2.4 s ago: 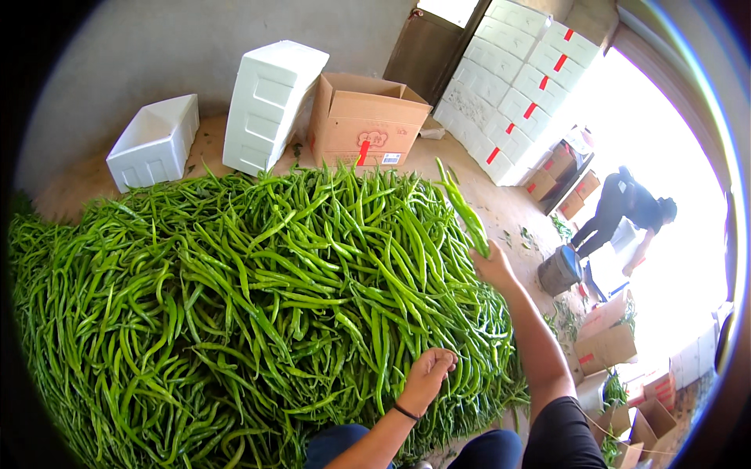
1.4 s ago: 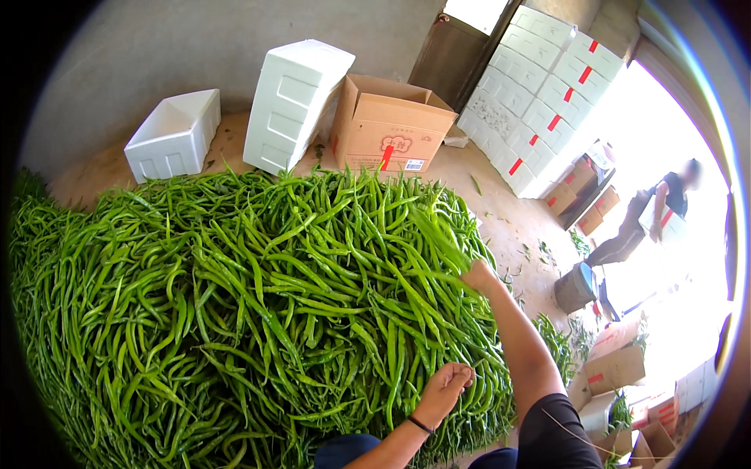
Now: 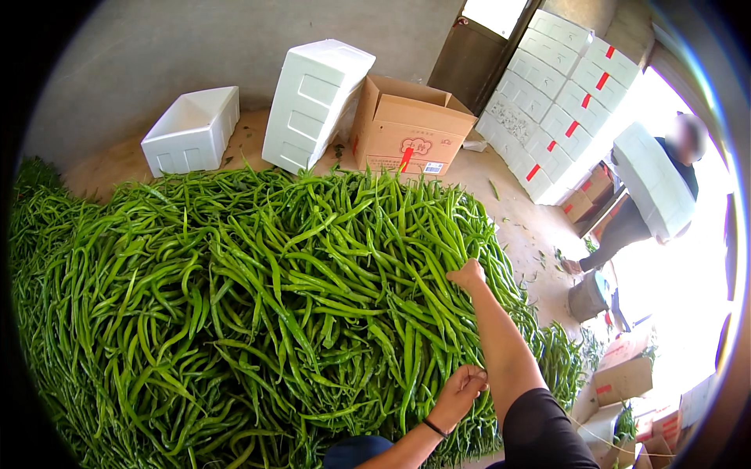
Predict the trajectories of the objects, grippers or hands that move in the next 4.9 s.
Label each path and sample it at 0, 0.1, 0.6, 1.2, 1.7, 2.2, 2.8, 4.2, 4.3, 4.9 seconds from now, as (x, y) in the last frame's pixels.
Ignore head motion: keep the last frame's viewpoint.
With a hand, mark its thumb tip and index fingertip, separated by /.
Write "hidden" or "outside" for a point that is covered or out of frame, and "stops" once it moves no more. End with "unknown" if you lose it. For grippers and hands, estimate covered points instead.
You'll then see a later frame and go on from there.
bunch of long green peppers: (452, 249) (454, 240) (497, 237) (390, 356) (379, 353) (388, 342) (393, 348) (379, 352) (374, 350) (386, 349)
left hand: (484, 376)/(487, 378) (485, 376)/(489, 378) (480, 373)/(486, 374) (432, 369)/(420, 348) (415, 361)/(402, 342) (424, 360)/(413, 340) (426, 363)/(420, 342) (408, 359)/(404, 335) (410, 361)/(404, 335) (421, 363)/(415, 337)
right hand: (450, 277)/(468, 270) (457, 272)/(475, 258) (506, 280)/(504, 277) (465, 399)/(464, 370) (529, 334)/(533, 326) (508, 333)/(502, 353) (531, 351)/(531, 353) (487, 319)/(486, 308) (505, 305)/(504, 299) (465, 298)/(469, 293)

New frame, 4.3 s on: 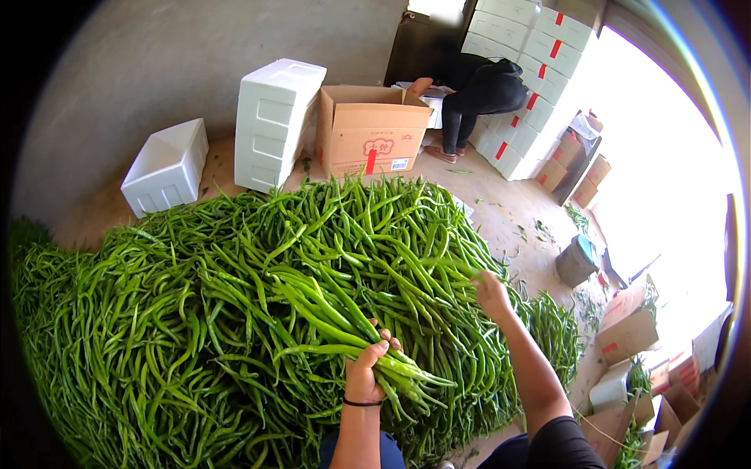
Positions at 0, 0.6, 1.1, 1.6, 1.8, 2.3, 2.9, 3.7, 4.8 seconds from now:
bunch of long green peppers: (352, 340) (362, 338) (351, 340) (356, 341) (349, 340) (347, 344) (352, 350) (344, 354) (396, 434)
handful of long green peppers: hidden hidden (410, 244) (403, 265) (411, 245) (406, 278) (429, 317) (400, 280) (428, 251)
left hand: (385, 345)/(378, 323) (396, 346)/(388, 324) (386, 345)/(379, 323) (388, 348)/(382, 326) (377, 348)/(369, 326) (378, 350)/(372, 328) (383, 358)/(379, 333) (378, 363)/(373, 337) (429, 452)/(431, 428)
right hand: (481, 283)/(479, 277) (444, 283)/(448, 278) (431, 265)/(437, 253) (431, 284)/(438, 272) (414, 285)/(428, 277) (427, 310)/(437, 296) (459, 346)/(465, 328) (435, 302)/(436, 290) (445, 299)/(455, 283)

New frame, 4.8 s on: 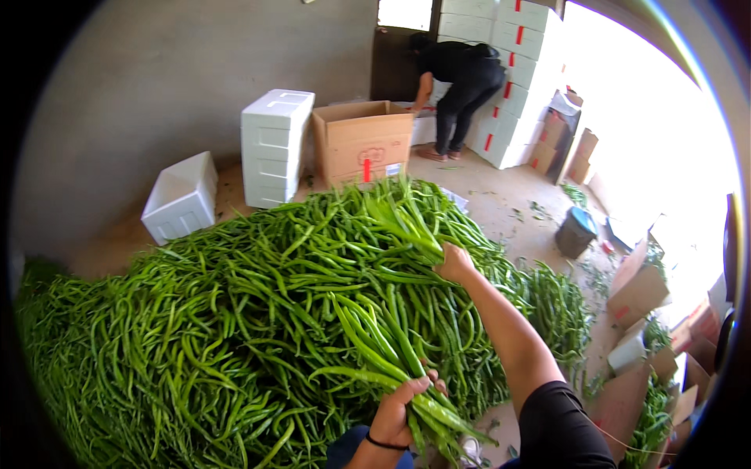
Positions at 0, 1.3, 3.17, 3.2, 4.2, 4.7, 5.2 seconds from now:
bunch of long green peppers: (391, 369) (456, 429) (425, 457) (426, 458) outside outside (455, 462)
left hand: (420, 383)/(421, 365) outside/(462, 431) outside/(427, 454) outside/(430, 455) outside/(459, 449) outside outside/(420, 466)
right hand: (432, 271)/(439, 256) outside/(489, 448) outside/(471, 446) outside/(473, 446) outside/(473, 452) outside outside/(442, 460)

